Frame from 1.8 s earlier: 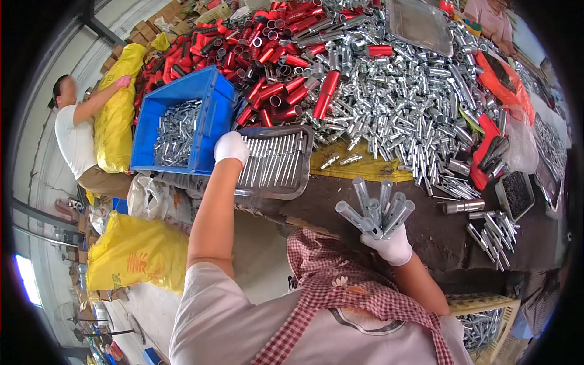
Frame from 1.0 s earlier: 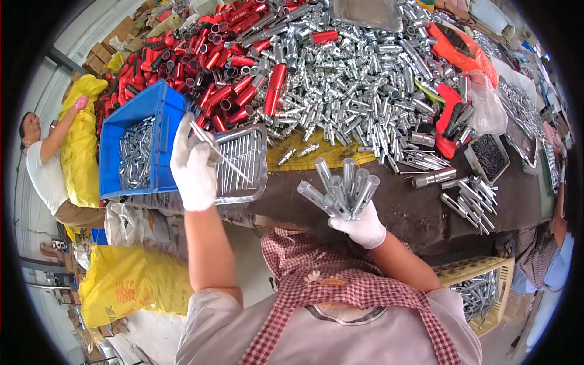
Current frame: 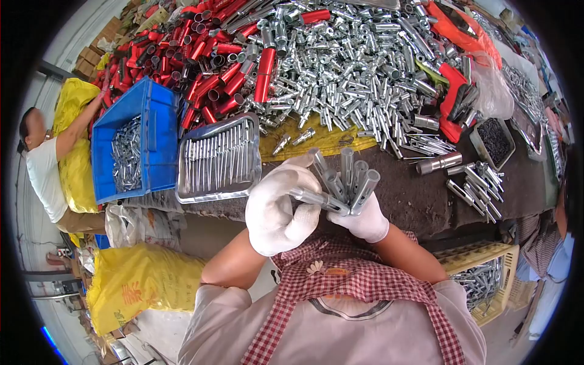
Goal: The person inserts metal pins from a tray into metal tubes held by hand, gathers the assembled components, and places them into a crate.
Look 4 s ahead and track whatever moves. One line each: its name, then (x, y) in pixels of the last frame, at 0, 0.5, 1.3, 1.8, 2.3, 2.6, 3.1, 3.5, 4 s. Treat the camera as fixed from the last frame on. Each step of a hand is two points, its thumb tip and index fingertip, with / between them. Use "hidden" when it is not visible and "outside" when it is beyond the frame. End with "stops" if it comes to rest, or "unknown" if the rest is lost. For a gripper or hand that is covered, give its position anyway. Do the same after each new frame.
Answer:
bunch of slotted metal tubes: (344, 186) (345, 185) (343, 189) (360, 206) (359, 200) (353, 197) (365, 188) (377, 180) (388, 190)
shiny steel tray: (527, 130) (527, 130) (527, 130) (527, 130) (527, 130) (527, 130) (527, 130) (527, 130) (522, 117)
left hand: (313, 208)/(287, 166) (310, 200)/(302, 171) (367, 230)/(319, 146) (376, 216)/(383, 183) (371, 221)/(367, 162) (368, 223)/(358, 168) (374, 203)/(388, 192) (378, 173)/(379, 173) (387, 185)/(392, 179)

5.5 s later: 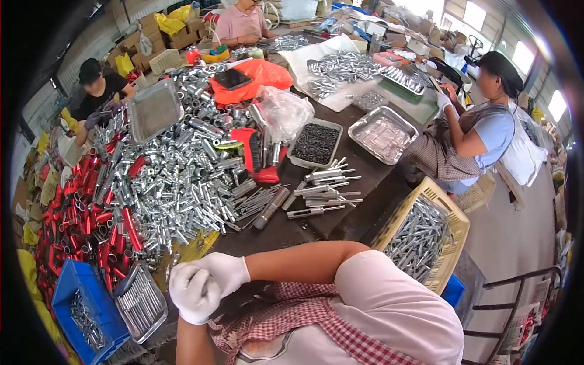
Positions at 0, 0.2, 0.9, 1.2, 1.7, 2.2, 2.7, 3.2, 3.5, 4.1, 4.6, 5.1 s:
bunch of slotted metal tubes: hidden hidden (215, 250) (351, 96) (371, 124) (369, 137) (368, 137) (368, 134) (368, 137) (377, 143) stops
bunch of slotted metal tubes: (323, 190) (323, 190) (323, 190) (323, 190) (323, 190) (323, 190) (323, 190) (323, 190) (323, 190) (323, 190) (314, 192) (310, 188)
left hand: (207, 280)/(206, 274) (208, 281)/(207, 275) (170, 292)/(151, 258) (216, 286)/(210, 276) (212, 284)/(207, 276) (211, 283)/(206, 275) (212, 282)/(207, 274) (214, 281)/(209, 273) (214, 283)/(207, 274) (285, 277)/(283, 263) (295, 275)/(292, 265) (298, 278)/(297, 269)
right hand: (205, 304)/(186, 287) (205, 299)/(194, 283) (215, 279)/(200, 259) (343, 115)/(347, 104) (370, 135)/(375, 126) (369, 147)/(372, 129) (357, 140)/(368, 121) (357, 123)/(371, 120) (365, 118)/(374, 114) (333, 213)/(331, 163) (330, 210)/(323, 172) (330, 201)/(325, 181)

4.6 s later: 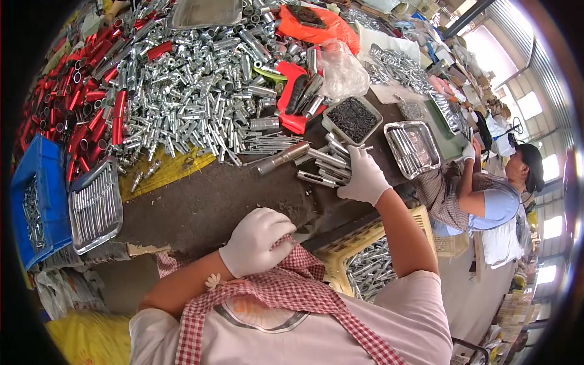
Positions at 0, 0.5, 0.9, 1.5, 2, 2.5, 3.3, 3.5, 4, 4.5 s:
bunch of slotted metal tubes: (332, 163) (330, 157) (348, 155) (377, 170) (360, 176) (263, 172) (171, 203) (170, 203) (175, 207) (174, 207)
left hand: (289, 242)/(293, 230) (292, 247)/(295, 236) (309, 221)/(312, 213) (323, 157)/(315, 182) (324, 168)/(316, 180) (240, 182)/(222, 159) (179, 206)/(172, 183) (176, 202)/(169, 180) (177, 200)/(172, 190) (174, 200)/(168, 192)
right hand: (343, 189)/(354, 150) (346, 180)/(351, 159) (351, 179)/(350, 162) (374, 191)/(367, 177) (356, 212)/(346, 189) (240, 214)/(244, 179) (169, 217)/(170, 186) (171, 215)/(171, 182) (318, 151)/(310, 115) (324, 150)/(312, 134)

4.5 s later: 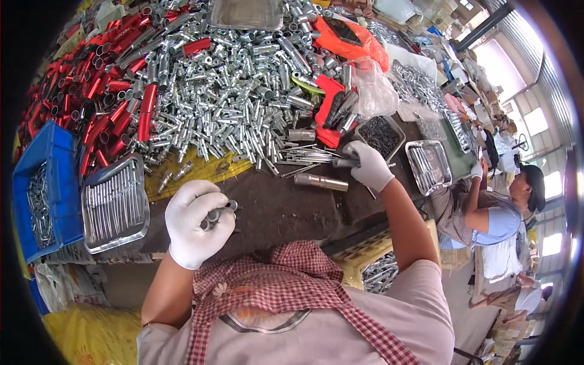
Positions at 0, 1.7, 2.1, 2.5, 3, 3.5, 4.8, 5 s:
bunch of slotted metal tubes: (217, 215) (196, 201) (194, 218) (220, 231) (223, 211) (224, 215) (227, 229) (230, 228)
stepped metal pin: hidden hidden hidden hidden hidden hidden (153, 197) (165, 201)
left hand: (225, 210)/(223, 202) (226, 219)/(171, 171) (226, 252)/(154, 188) (182, 306)/(171, 197) (77, 204)/(72, 204) (85, 196)/(85, 197) (157, 205)/(131, 172) (169, 209)/(148, 175)
right hand: (356, 166)/(347, 150) (204, 221)/(204, 191) (212, 215)/(194, 197) (204, 256)/(202, 213) (209, 234)/(209, 209) (215, 242)/(213, 203) (235, 195)/(227, 210) (229, 211)/(220, 216)

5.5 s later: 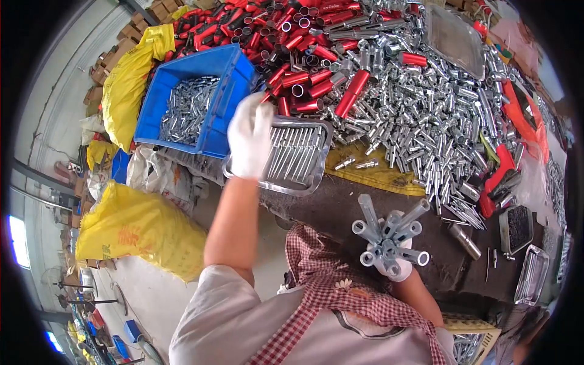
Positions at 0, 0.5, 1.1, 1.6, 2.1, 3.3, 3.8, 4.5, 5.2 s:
bunch of slotted metal tubes: (389, 239) (381, 237) (392, 226) (403, 220) (395, 218) (400, 227) (404, 225) (394, 225) (391, 224)
stepped metal pin: hidden hidden (321, 157) (343, 167) (352, 157) (382, 199) (388, 205) (394, 192) (393, 191)
left hand: (275, 112)/(268, 103) (252, 131)/(246, 127) (314, 152)/(286, 95) (342, 171)/(323, 111) (348, 158)/(335, 99) (381, 208)/(390, 162) (384, 218)/(396, 176) (320, 138)/(300, 127) (315, 138)/(306, 136)
right hand: (398, 220)/(391, 222) (396, 220)/(384, 225) (368, 236)/(385, 215) (374, 246)/(378, 227) (380, 255)/(370, 224) (381, 261)/(367, 235) (382, 262)/(369, 230) (383, 264)/(373, 217) (378, 263)/(372, 230)

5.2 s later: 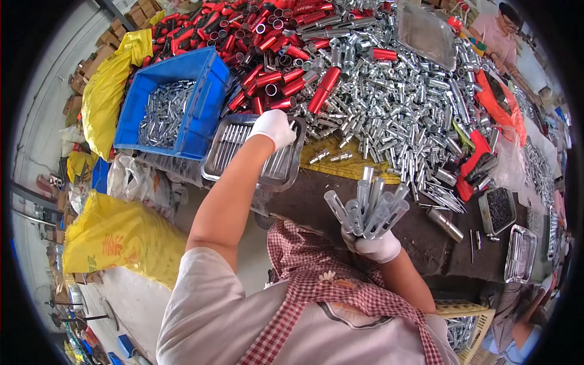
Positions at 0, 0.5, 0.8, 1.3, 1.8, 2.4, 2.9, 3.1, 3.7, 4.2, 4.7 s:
bunch of slotted metal tubes: (368, 210) (369, 207) (368, 207) (360, 220) (369, 226) (368, 215) (355, 219) (349, 217) (333, 227) (335, 228) (339, 231)
stepped metal pin: hidden (304, 163) (306, 148) (335, 156) (347, 195) hidden hidden hidden hidden hidden hidden
stepped metal pin: hidden hidden hidden hidden hidden hidden hidden (298, 123) (362, 167) (361, 171) hidden
left hand: (289, 135)/(280, 133) (299, 144)/(310, 135) (304, 128)/(303, 105) (340, 161)/(330, 113) (350, 204)/(357, 178) (287, 141)/(278, 130) (287, 131)/(281, 127) (298, 108)/(294, 96) (368, 181)/(369, 133) (364, 184)/(374, 147) (369, 206)/(381, 173)
right hand: (359, 248)/(350, 218) (361, 245)/(344, 213) (361, 246)/(344, 212) (351, 253)/(344, 214) (348, 253)/(343, 224) (346, 232)/(349, 210) (349, 240)/(358, 201) (341, 234)/(354, 203) (336, 230)/(349, 202) (338, 231)/(349, 203) (336, 236)/(348, 207)

